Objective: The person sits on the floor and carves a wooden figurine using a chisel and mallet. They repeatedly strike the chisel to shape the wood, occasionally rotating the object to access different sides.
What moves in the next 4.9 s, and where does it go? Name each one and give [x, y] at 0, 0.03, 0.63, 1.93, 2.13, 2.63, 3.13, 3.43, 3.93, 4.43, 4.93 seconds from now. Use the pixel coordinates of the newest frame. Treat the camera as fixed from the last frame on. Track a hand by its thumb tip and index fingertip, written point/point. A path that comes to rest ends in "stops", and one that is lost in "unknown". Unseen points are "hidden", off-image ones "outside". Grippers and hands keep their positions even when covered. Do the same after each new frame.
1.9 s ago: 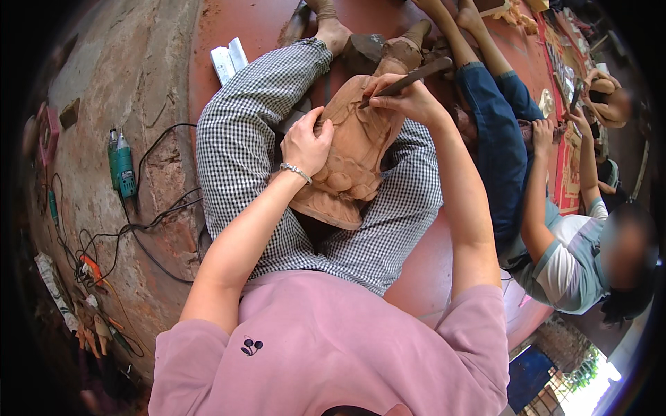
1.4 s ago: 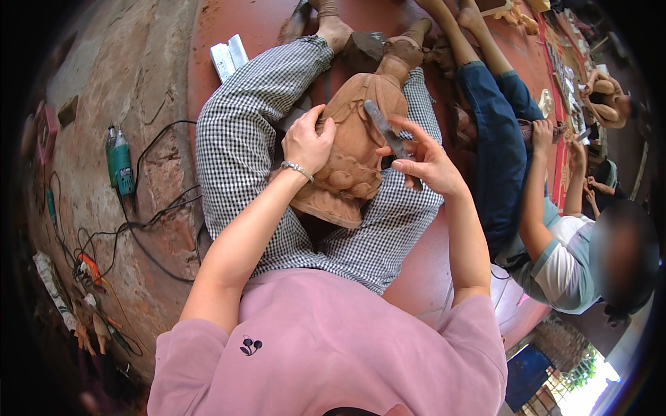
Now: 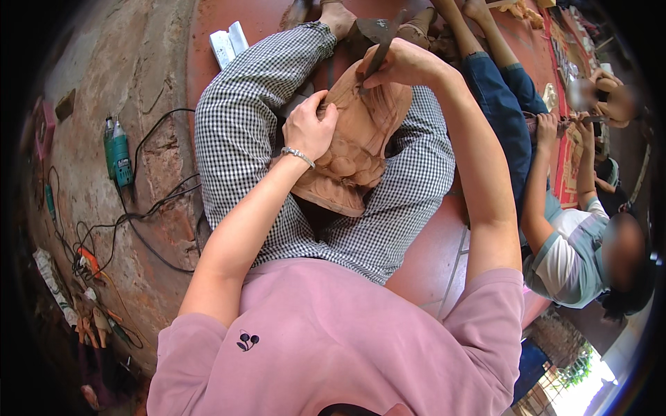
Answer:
carved wooden figurine: [356, 125] [356, 125] [364, 127] [361, 125] [363, 125] [366, 123] [365, 121] [355, 116] [328, 116] [335, 116] [339, 115]
flat metal chisel blade: [381, 52] [380, 57] [365, 59] [373, 65] [375, 67] [389, 77] [384, 60] [355, 56] [336, 36] [339, 49] [344, 39]
left hand: [333, 105]/[325, 94] [333, 105]/[324, 94] [333, 108]/[325, 94] [332, 108]/[325, 96] [334, 109]/[326, 96] [347, 112]/[335, 96] [340, 109]/[330, 93] [331, 104]/[323, 92] [309, 95]/[308, 84] [309, 101]/[308, 89] [311, 101]/[309, 88]
right hand: [370, 90]/[363, 75] [369, 92]/[362, 76] [366, 94]/[362, 79] [367, 96]/[365, 86] [367, 100]/[368, 87] [376, 103]/[375, 87] [369, 91]/[372, 81] [357, 94]/[363, 76] [342, 78]/[341, 61] [347, 93]/[346, 76] [351, 88]/[349, 71]

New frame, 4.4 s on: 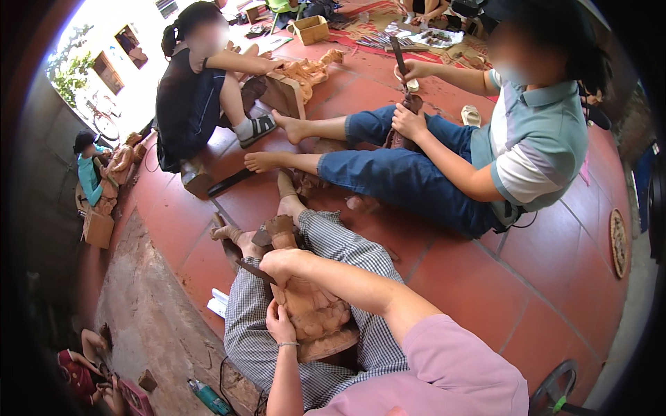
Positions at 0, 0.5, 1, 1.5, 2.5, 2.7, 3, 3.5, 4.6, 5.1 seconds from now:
flat metal chisel blade: [257, 271] [252, 266] [252, 270] [274, 257] [274, 265] [272, 263] [273, 265] [274, 259] [309, 248] [321, 243]
right hand: [285, 287]/[277, 278] [283, 284]/[273, 276] [283, 285]/[273, 277] [289, 283]/[280, 273] [290, 286]/[282, 279] [291, 280]/[281, 276] [289, 281]/[282, 277] [287, 283]/[280, 275] [291, 265]/[295, 264] [298, 259]/[303, 260]

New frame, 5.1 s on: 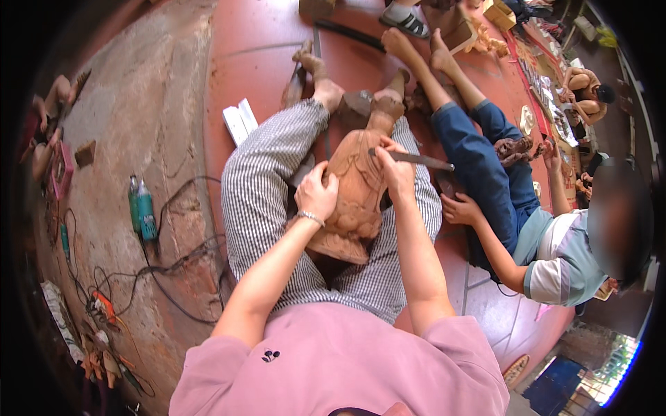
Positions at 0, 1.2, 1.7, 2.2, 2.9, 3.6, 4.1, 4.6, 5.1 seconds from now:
flat metal chisel blade: [411, 159] [400, 139] [392, 148] [395, 140] [393, 138] [388, 138] [389, 146] stops
left hand: [332, 174]/[324, 163] [334, 177]/[326, 165] [331, 176]/[324, 165] [329, 175]/[322, 164] [330, 177]/[323, 166] [318, 178]/[313, 164] [244, 325]/[247, 324] [261, 319]/[267, 317] [258, 320]/[263, 319]
right hand: [378, 150]/[378, 155] [370, 150]/[373, 141] [363, 159]/[371, 151] [364, 159]/[373, 151] [362, 156]/[373, 145] [362, 153]/[371, 144] [360, 158]/[370, 156] stops

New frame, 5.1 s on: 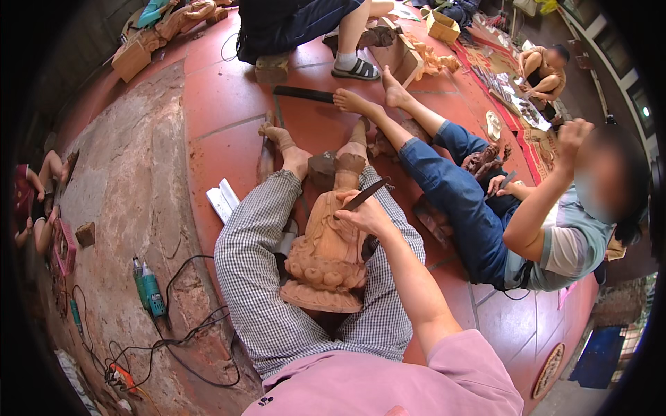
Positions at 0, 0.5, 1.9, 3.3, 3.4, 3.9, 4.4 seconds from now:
flat metal chisel blade: [362, 197] [369, 192] [362, 232] [366, 231] [370, 230] stops
left hand: [277, 382]/[283, 380] [206, 355]/[200, 345] [340, 287]/[336, 264] stops
right hand: [337, 215]/[346, 210] [344, 210]/[346, 196] [339, 224]/[344, 217] stops

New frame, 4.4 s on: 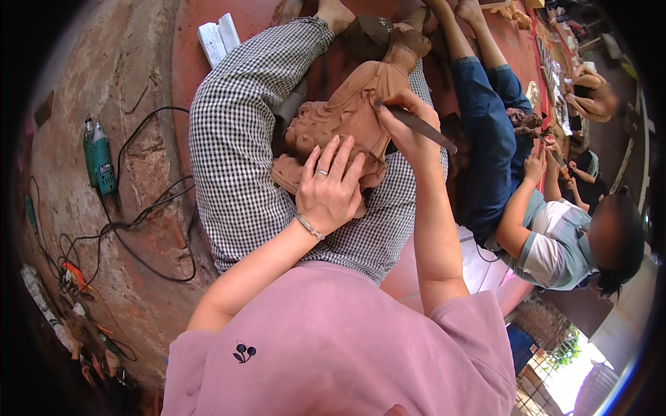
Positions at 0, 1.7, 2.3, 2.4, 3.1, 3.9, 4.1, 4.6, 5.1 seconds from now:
flat metal chisel blade: [415, 124] [349, 79] [370, 47] [379, 41] [421, 132] [430, 133] [424, 129] [428, 132] [423, 128]
right hand: [382, 106]/[387, 104] [370, 97]/[362, 80] [368, 75]/[370, 64] [370, 70]/[374, 60] [393, 109]/[398, 109] stops

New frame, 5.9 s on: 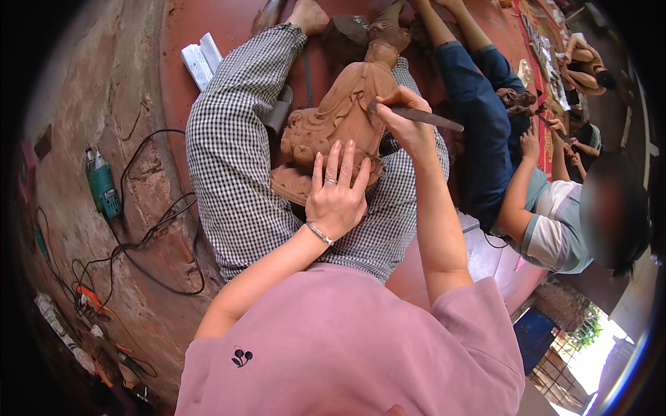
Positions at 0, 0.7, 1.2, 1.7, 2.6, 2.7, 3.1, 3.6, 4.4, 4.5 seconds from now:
flat metal chisel blade: [418, 116] [410, 136] [402, 130] [414, 114] [416, 103] [415, 106] [416, 115] [426, 119] [396, 70] [387, 66]
right hand: [377, 105]/[382, 105] [379, 108]/[381, 110] [374, 105]/[378, 106] [374, 100]/[376, 103] [374, 100]/[377, 100] [375, 102]/[378, 100] [375, 106]/[380, 103] [384, 107]/[385, 101] [372, 97]/[369, 84] [370, 96]/[367, 81]

